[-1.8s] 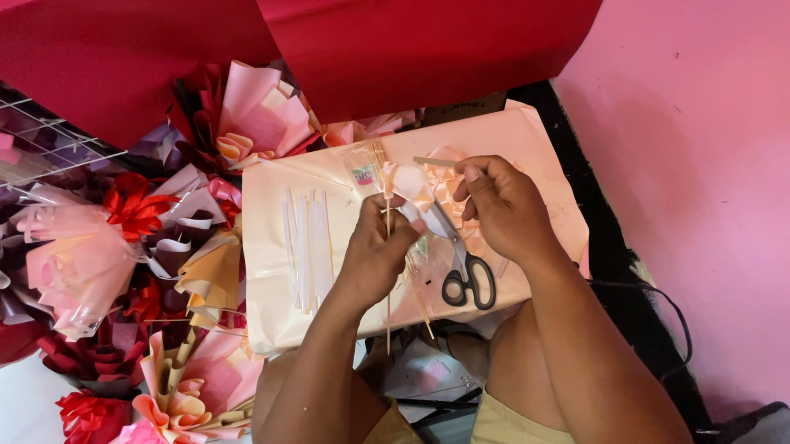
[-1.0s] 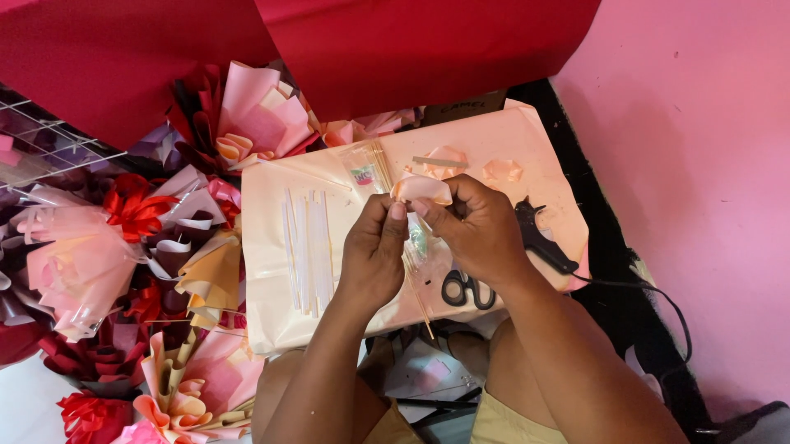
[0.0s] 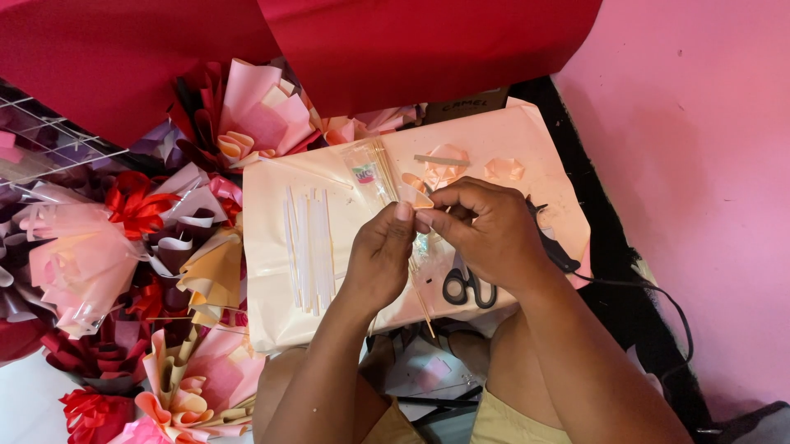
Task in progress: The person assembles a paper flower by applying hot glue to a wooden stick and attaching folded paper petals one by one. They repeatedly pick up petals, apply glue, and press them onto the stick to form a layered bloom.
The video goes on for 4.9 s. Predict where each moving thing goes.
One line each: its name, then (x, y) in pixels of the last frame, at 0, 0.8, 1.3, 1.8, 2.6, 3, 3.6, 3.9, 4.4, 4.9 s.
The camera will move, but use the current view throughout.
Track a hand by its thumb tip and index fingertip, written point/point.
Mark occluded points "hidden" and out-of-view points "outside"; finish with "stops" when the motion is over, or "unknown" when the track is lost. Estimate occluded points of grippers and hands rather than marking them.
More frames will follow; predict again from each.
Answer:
left hand: (403, 202)/(429, 228) (417, 221)/(434, 245) (418, 216)/(434, 248) (414, 215)/(435, 249) (402, 216)/(429, 257) (408, 216)/(438, 262) (399, 205)/(416, 220) (410, 207)/(418, 220) (414, 207)/(426, 222) (410, 209)/(419, 222)
right hand: (429, 214)/(432, 208) (445, 221)/(443, 220) (445, 219)/(443, 218) (440, 224)/(438, 220) (426, 221)/(421, 205) (428, 226)/(425, 225) (427, 207)/(434, 201) (426, 210)/(426, 203) (435, 215)/(434, 210) (431, 216)/(429, 212)

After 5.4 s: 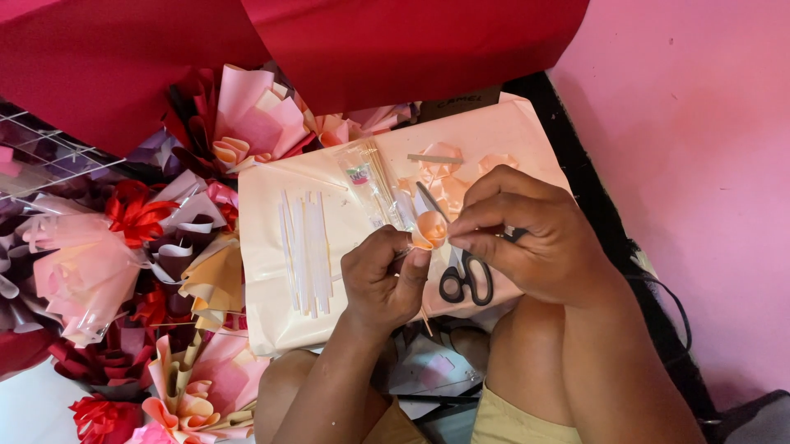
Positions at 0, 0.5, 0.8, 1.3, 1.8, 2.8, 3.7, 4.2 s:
peach flower on wooden stick: (428, 231) (427, 227) (424, 220) (409, 194) (427, 196) (449, 208) (452, 212) (461, 218)
black hot glue gun: hidden hidden hidden (527, 223) (566, 196) (546, 187) (531, 251) (550, 197)
left hand: (420, 251)/(418, 250) (422, 247)/(411, 262) (414, 237)/(411, 254) (399, 209)/(419, 242) (425, 211)/(449, 240) (457, 221)/(472, 253) (452, 228)/(468, 259) (461, 234)/(471, 265)
right hand: (453, 240)/(449, 229) (445, 230)/(447, 224) (442, 225)/(449, 222) (539, 241)/(558, 206) (536, 230)/(550, 206) (538, 204)/(532, 265) (536, 268)/(512, 281) (478, 230)/(508, 245)

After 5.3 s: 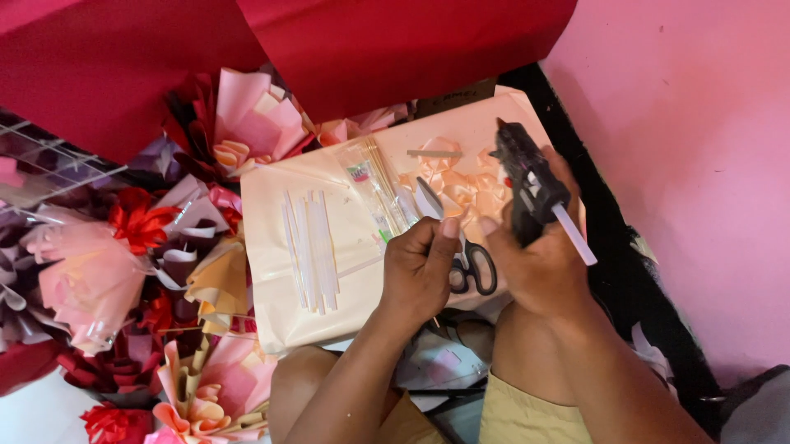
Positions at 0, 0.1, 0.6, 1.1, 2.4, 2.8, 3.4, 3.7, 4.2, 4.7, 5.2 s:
peach flower on wooden stick: (454, 205) (441, 204) (447, 217) (414, 180) (451, 128) (454, 206) (512, 123) (495, 112) (456, 149) (434, 160) (432, 170)
black hot glue gun: (530, 180) (576, 172) (537, 213) (533, 219) (533, 219) (533, 219) (533, 219) (533, 219) (533, 219) (534, 221) (571, 223)
left hand: (452, 223)/(463, 254) (434, 218)/(449, 248) (448, 249)/(454, 249) (402, 221)/(428, 189) (372, 195)/(389, 216) (392, 208)/(402, 226) unknown
right hand: (482, 222)/(537, 161) (547, 194)/(585, 158) (534, 248)/(570, 196) (412, 273)/(410, 289) (429, 233)/(433, 233) (445, 224)/(453, 237) (434, 209)/(430, 228) (433, 215)/(426, 222) (432, 262)/(440, 286) (535, 244)/(568, 203) (555, 243)/(552, 262)

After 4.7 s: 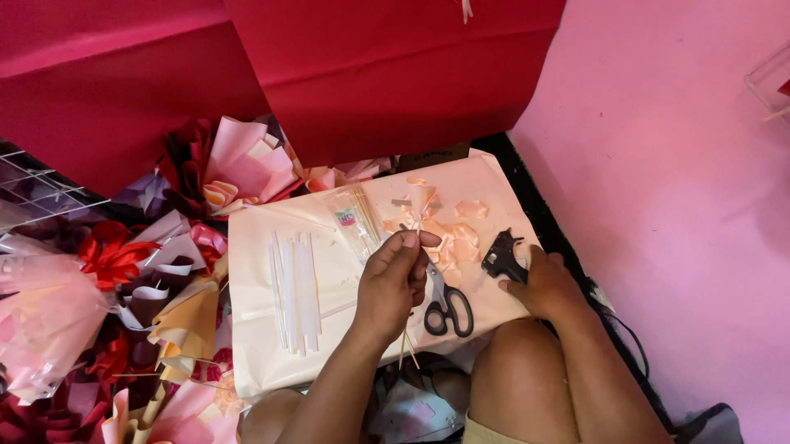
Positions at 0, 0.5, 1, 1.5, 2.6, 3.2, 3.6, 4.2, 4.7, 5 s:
peach flower on wooden stick: (421, 201) (420, 209) (427, 218) (436, 220) (387, 208) (377, 204) (378, 201) (392, 201) (418, 207) (423, 207)
black hot glue gun: (506, 259) (536, 252) (488, 259) (489, 257) (519, 217) stops
folded peach petal: hidden hidden hidden hidden hidden (436, 228) (421, 231) (426, 222) (438, 218) (445, 212)
left hand: (410, 238)/(436, 242) (410, 229)/(439, 267) (430, 233)/(451, 284) (435, 234)/(454, 283) (387, 245)/(411, 255) (396, 244)/(407, 243) (414, 235)/(415, 238) (419, 233)/(423, 233) (408, 230)/(437, 243) (413, 231)/(441, 243)
right hand: (507, 284)/(535, 248) (524, 277)/(522, 295) (483, 292)/(490, 240) (485, 287)/(491, 241) (423, 227)/(443, 218) (445, 232)/(429, 219) (428, 248)/(435, 245) (428, 225)/(431, 210) (429, 222)/(441, 213) (436, 215)/(454, 195)

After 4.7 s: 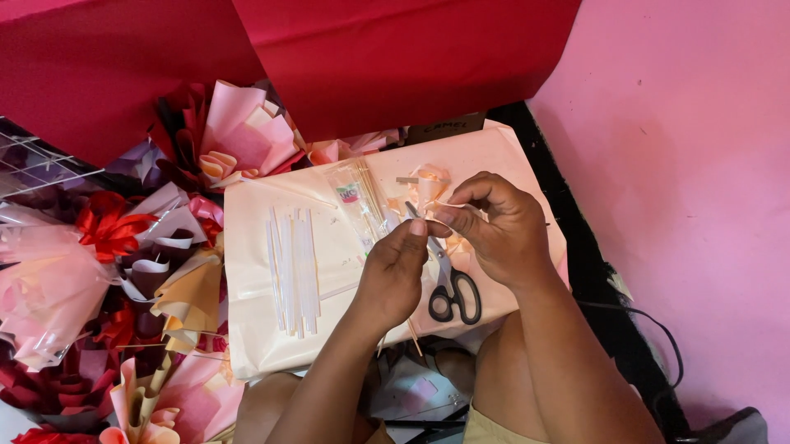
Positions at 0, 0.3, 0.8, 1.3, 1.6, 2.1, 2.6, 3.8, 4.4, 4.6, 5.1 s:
peach flower on wooden stick: (427, 194) (432, 195) (434, 203) (437, 205) (436, 205) (435, 205) (414, 188) (419, 192) (432, 211) (432, 217) (432, 221)
folded peach petal: (449, 207) (457, 201) (448, 204) (454, 209) (457, 208) (455, 206) (432, 199) (442, 199) (444, 228) (442, 240) (435, 245)
left hand: (415, 220)/(447, 232) (421, 222)/(451, 234) (424, 219)/(453, 238) (428, 224)/(454, 237) (431, 230)/(455, 240) (426, 229)/(452, 237) (405, 221)/(425, 230) (406, 227)/(428, 229) (416, 241)/(437, 263) (413, 230)/(432, 274) (409, 230)/(428, 275)
right hand: (439, 211)/(452, 201) (446, 204)/(468, 182) (440, 216)/(454, 198) (444, 222)/(456, 209) (450, 212)/(456, 206) (444, 218)/(455, 202) (519, 166)/(512, 177) (498, 256)/(523, 202) (437, 234)/(444, 235) (433, 249)/(434, 239) (438, 254)/(444, 249)

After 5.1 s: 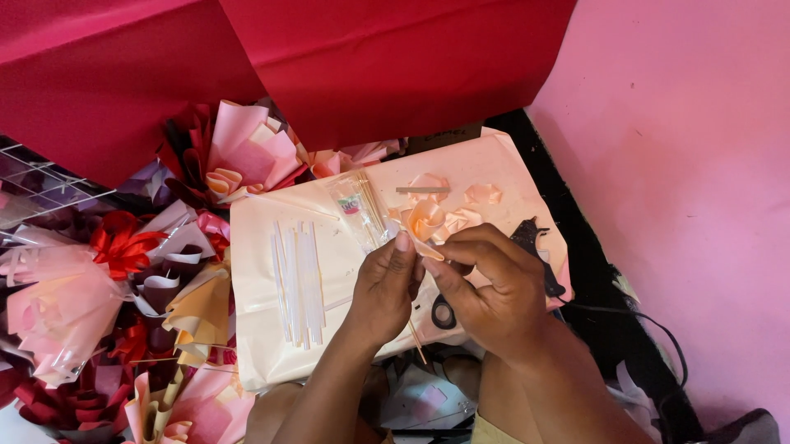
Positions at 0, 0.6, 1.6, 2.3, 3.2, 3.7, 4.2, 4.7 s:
peach flower on wooden stick: (423, 224) (433, 230) (434, 233) (425, 235) (443, 238) (444, 239) (450, 248) (465, 259)
black hot glue gun: (535, 250) (535, 250) (535, 250) (526, 247) (533, 290) (556, 280) (520, 250) (508, 232)
folded peach petal: (427, 248) (427, 240) (429, 238) (418, 241) (438, 247) (438, 248) (444, 255) (458, 266)
left hand: (402, 234)/(423, 277) (407, 240)/(434, 282) (426, 248)/(416, 285) (412, 261)/(427, 290) (433, 265)/(430, 287) (431, 264)/(432, 290) (435, 264)/(434, 292) (446, 276)/(425, 289)
right hand: (428, 256)/(434, 251) (437, 247)/(444, 244) (445, 250)/(446, 246) (532, 274)/(555, 244) (539, 326)/(528, 252) (558, 308)/(542, 247) (527, 269)/(539, 222) (482, 283)/(480, 268)

